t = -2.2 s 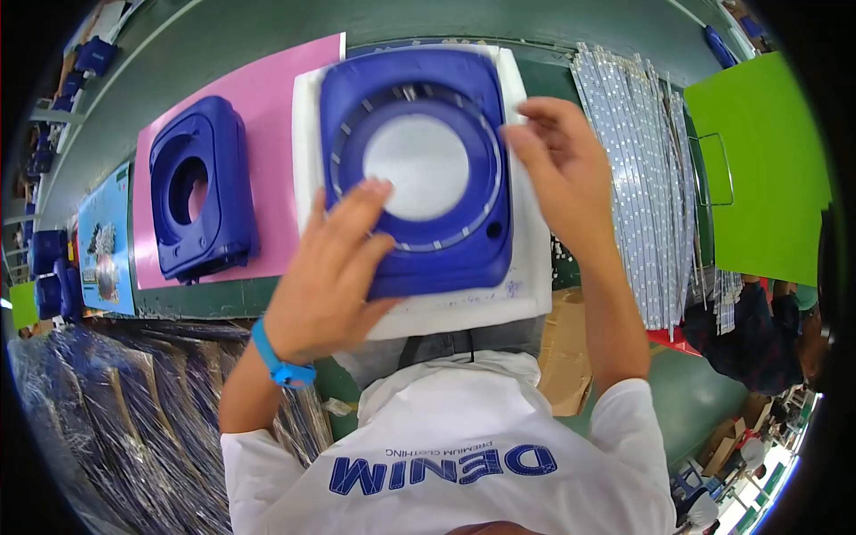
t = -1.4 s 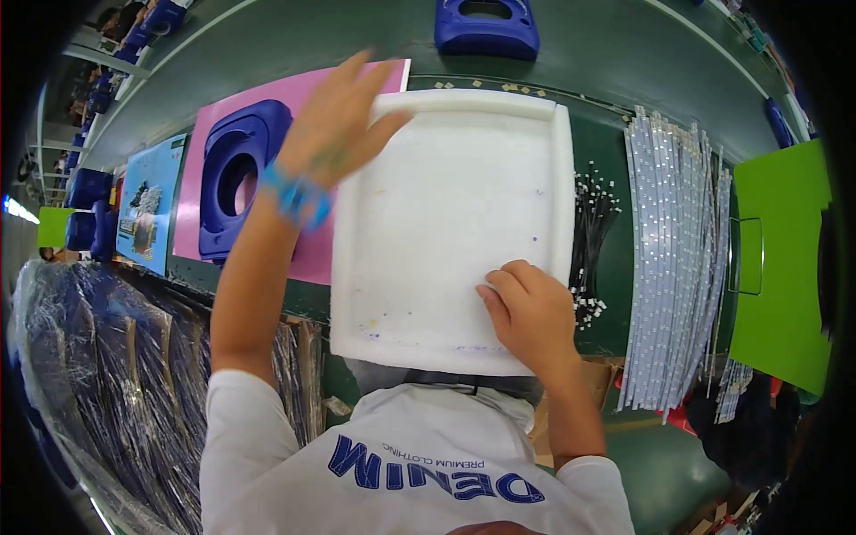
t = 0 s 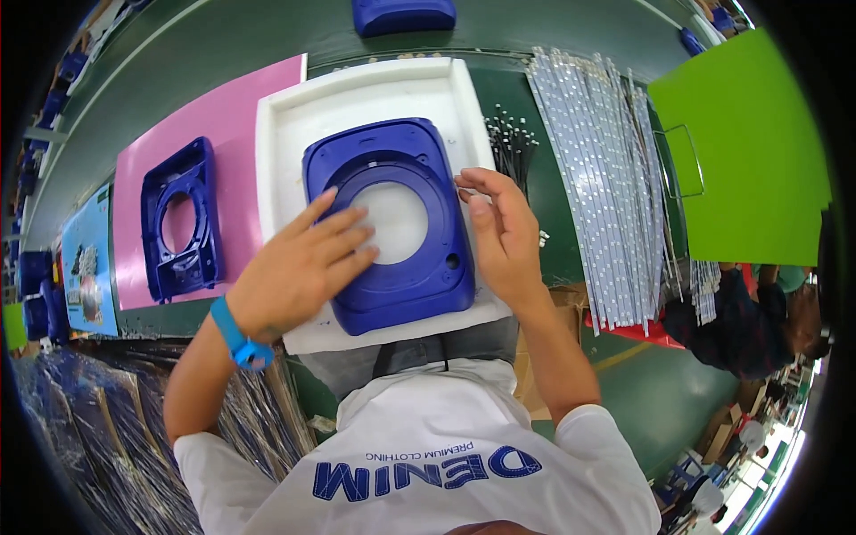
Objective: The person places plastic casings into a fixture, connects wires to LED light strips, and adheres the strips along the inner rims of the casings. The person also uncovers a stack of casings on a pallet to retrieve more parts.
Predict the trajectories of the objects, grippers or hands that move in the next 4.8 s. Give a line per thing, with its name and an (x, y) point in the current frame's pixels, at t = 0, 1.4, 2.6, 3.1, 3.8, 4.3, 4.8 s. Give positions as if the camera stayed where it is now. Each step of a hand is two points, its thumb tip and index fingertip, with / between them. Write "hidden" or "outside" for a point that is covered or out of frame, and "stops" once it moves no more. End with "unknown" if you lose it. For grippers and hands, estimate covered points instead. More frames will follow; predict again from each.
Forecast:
white LED strip: hidden hidden (217, 269) (348, 239) (349, 228) stops
short black wire with white connectors: hidden (558, 175) (410, 243) (387, 244) (368, 234) stops
left hand: (346, 281)/(371, 244) (391, 333)/(394, 276) (116, 158)/(135, 97) (364, 246)/(377, 231) (348, 236)/(363, 213) stops
right hand: (473, 200)/(470, 176) (569, 192)/(579, 190) (424, 248)/(412, 243) (385, 252)/(386, 241) (369, 239)/(365, 236) (370, 235)/(365, 235) (365, 233)/(362, 231)

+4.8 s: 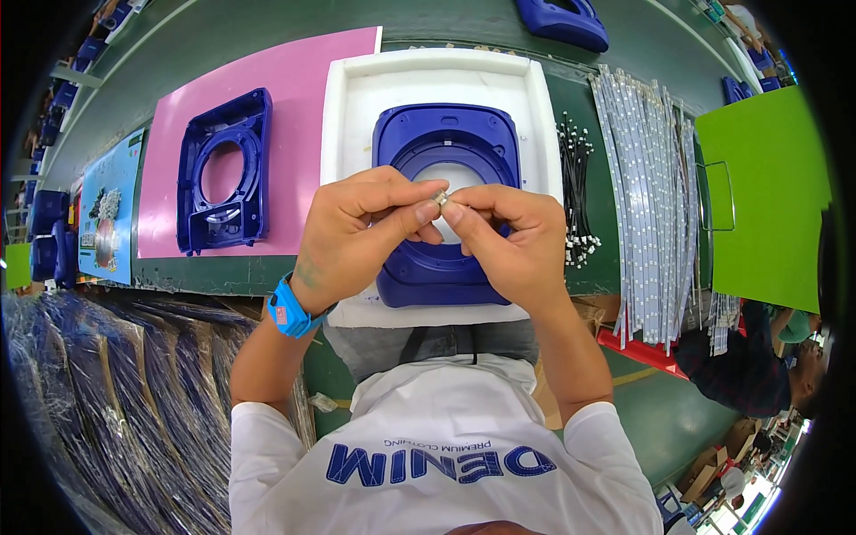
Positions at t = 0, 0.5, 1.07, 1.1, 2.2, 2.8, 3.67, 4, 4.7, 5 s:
white LED strip: (436, 199) (232, 274) (294, 283) (295, 286) (291, 289) (294, 290) (446, 146) (446, 143) (387, 274) (453, 256)
short black wire with white connectors: (448, 205) (421, 169) (454, 180) (453, 180) (452, 183) (451, 180) (475, 96) (467, 84) stops
left hand: (429, 211)/(449, 187) (363, 156)/(374, 120) (424, 228)/(432, 216) (426, 228)/(433, 216) (424, 231)/(431, 219) (406, 217)/(415, 205) (421, 165)/(431, 147) (421, 154)/(433, 147) (419, 146)/(431, 139) (423, 155)/(431, 143)
right hand: (448, 208)/(443, 206) (469, 196)/(463, 188) (464, 146)/(460, 138) (466, 143)/(463, 136) (468, 155)/(458, 148) (469, 145)/(459, 131) (476, 73)/(492, 55) (409, 313)/(393, 293) (439, 360)/(423, 354) (559, 255)/(554, 231)

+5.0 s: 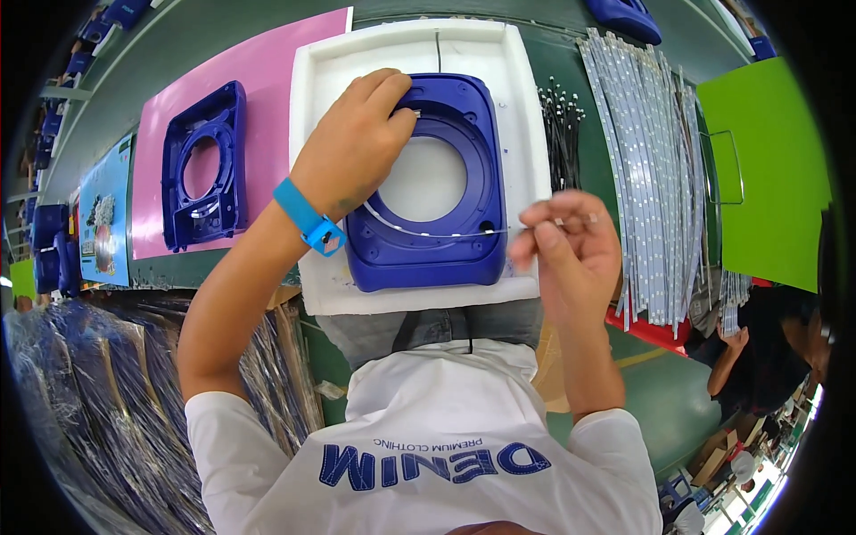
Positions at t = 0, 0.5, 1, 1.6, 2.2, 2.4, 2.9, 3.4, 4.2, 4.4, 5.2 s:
blue plastic casing: (424, 181) (423, 180) (423, 178) (420, 183) (421, 183) (421, 182) (422, 182) (418, 181) outside outside outside
blue plastic casing: (203, 167) (203, 167) (203, 167) (203, 167) (203, 167) (203, 167) (203, 167) (203, 167) (210, 169) (203, 163) (481, 72)
white LED strip: (428, 234) (431, 229) (428, 245) (425, 245) (433, 247) (433, 247) (426, 247) (420, 248) outside outside hidden
left hand: (395, 131)/(403, 117) (418, 110)/(418, 72) (389, 168)/(381, 138) (433, 113)/(450, 98) (446, 141)/(453, 127) (441, 142)/(448, 130) (434, 115)/(444, 88) (387, 214)/(380, 178) (271, 206)/(246, 183) (247, 199)/(232, 187) (306, 183)/(293, 118)
right hand: (545, 229)/(539, 202) (531, 160)/(523, 145) (492, 169)/(489, 133) (492, 180)/(484, 141) (482, 184)/(487, 162) (482, 186)/(489, 167) (487, 190)/(491, 180) (470, 239)/(477, 180) outside outside (532, 120)/(579, 81)

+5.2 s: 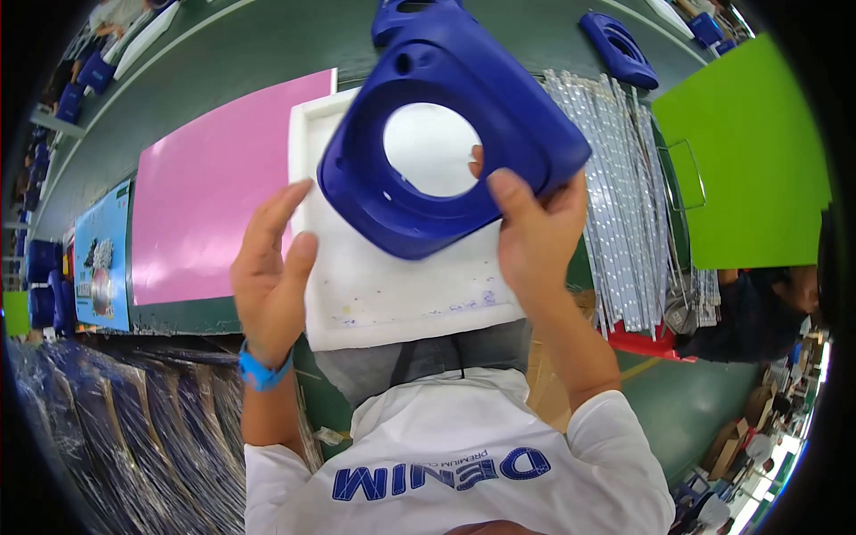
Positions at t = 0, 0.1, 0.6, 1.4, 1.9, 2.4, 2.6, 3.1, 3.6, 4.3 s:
blue plastic casing: (448, 134) (445, 147) (380, 189) (390, 221) stops
white LED strip: hidden hidden hidden (545, 198) (305, 307) (291, 297) (300, 323) (254, 352) (406, 215) (377, 221)
short black wire with white connectors: hidden hidden hidden hidden hidden hidden (522, 188) (546, 190) (422, 232) (396, 245)
left hand: (313, 239)/(295, 182) (328, 264)/(331, 170) (386, 294)/(420, 217) (380, 226)/(366, 161) (131, 163)/(144, 126) (292, 204)/(309, 179) (330, 218)/(344, 202) (366, 233)/(379, 226) (399, 223)/(417, 211) (381, 235)/(392, 226)
right hand: (492, 172)/(529, 131) (441, 247)/(514, 207) (555, 213)/(569, 202) (563, 235)/(559, 235) (461, 258)/(458, 253) (510, 192)/(520, 195) (523, 181)/(529, 185) (545, 174)/(547, 179) (431, 247)/(432, 239) (397, 250)/(393, 239)

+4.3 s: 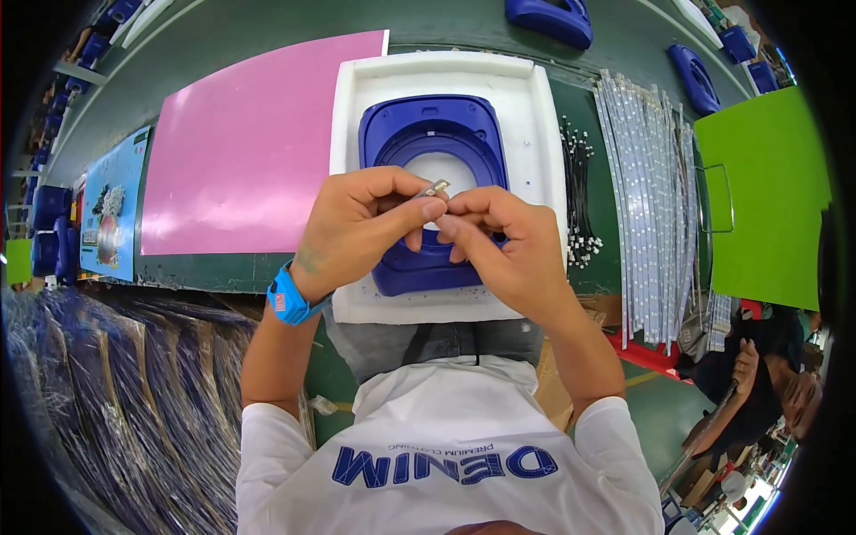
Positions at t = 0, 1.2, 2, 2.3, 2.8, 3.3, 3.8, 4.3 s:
white LED strip: (431, 190) (434, 195) (278, 299) (273, 293) (275, 291) (394, 179) (429, 139) (326, 287)
short black wire with white connectors: (448, 218) (445, 205) (447, 177) (450, 180) (452, 184) (420, 169) (441, 77) (425, 71)
left hand: (434, 205)/(444, 197) (430, 207)/(447, 184) (414, 221)/(425, 205) (417, 223)/(428, 207) (417, 224)/(426, 207) (388, 191)/(394, 174) (416, 167)/(425, 143) (402, 146)/(409, 139)
right hand: (449, 223)/(445, 211) (444, 202)/(441, 204) (445, 133)/(439, 125) (448, 135)/(439, 125) (450, 146)/(443, 144) (390, 89)/(413, 98) (459, 41)/(459, 39) (337, 357)/(312, 340)

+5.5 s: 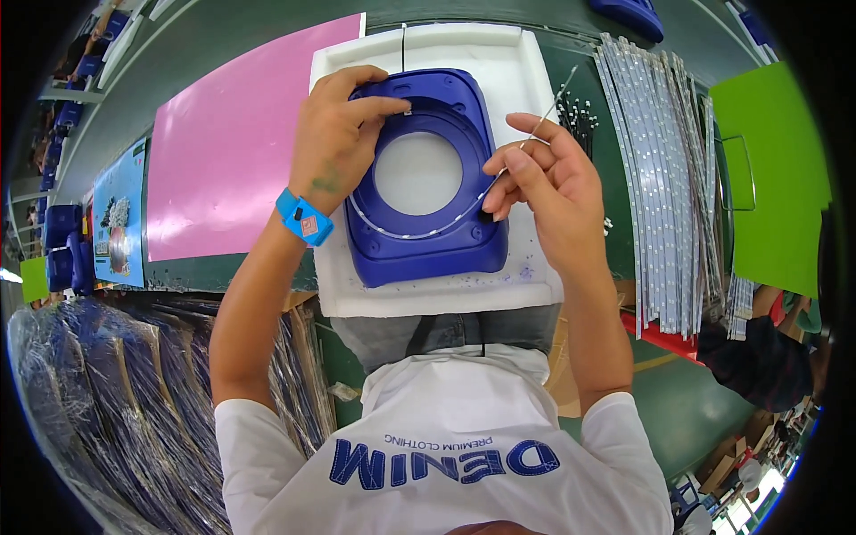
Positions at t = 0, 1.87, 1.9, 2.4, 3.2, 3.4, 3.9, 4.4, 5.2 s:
blue plastic casing: (421, 175) (416, 178) (415, 177) (410, 174) (402, 148) outside outside stops
white LED strip: (428, 235) (424, 241) (424, 241) (419, 240) (432, 224) (468, 11) hidden hidden hidden
short black wire with white connectors: (404, 48) (404, 48) (404, 48) (404, 48) (396, 32) outside hidden hidden hidden
left hand: (376, 120)/(396, 101) (425, 131)/(437, 114) (425, 129)/(436, 112) (384, 229)/(367, 219) (394, 270)/(395, 224) (408, 57)/(408, 12) outside (269, 236)/(245, 224) unknown
right hand: (516, 150)/(510, 122) (481, 166)/(483, 157) (481, 166)/(485, 160) (466, 163)/(480, 158) (521, 141)/(525, 125) (531, 187)/(534, 183) (490, 205)/(498, 198) (489, 202)/(497, 185) (49, 276)/(48, 268)

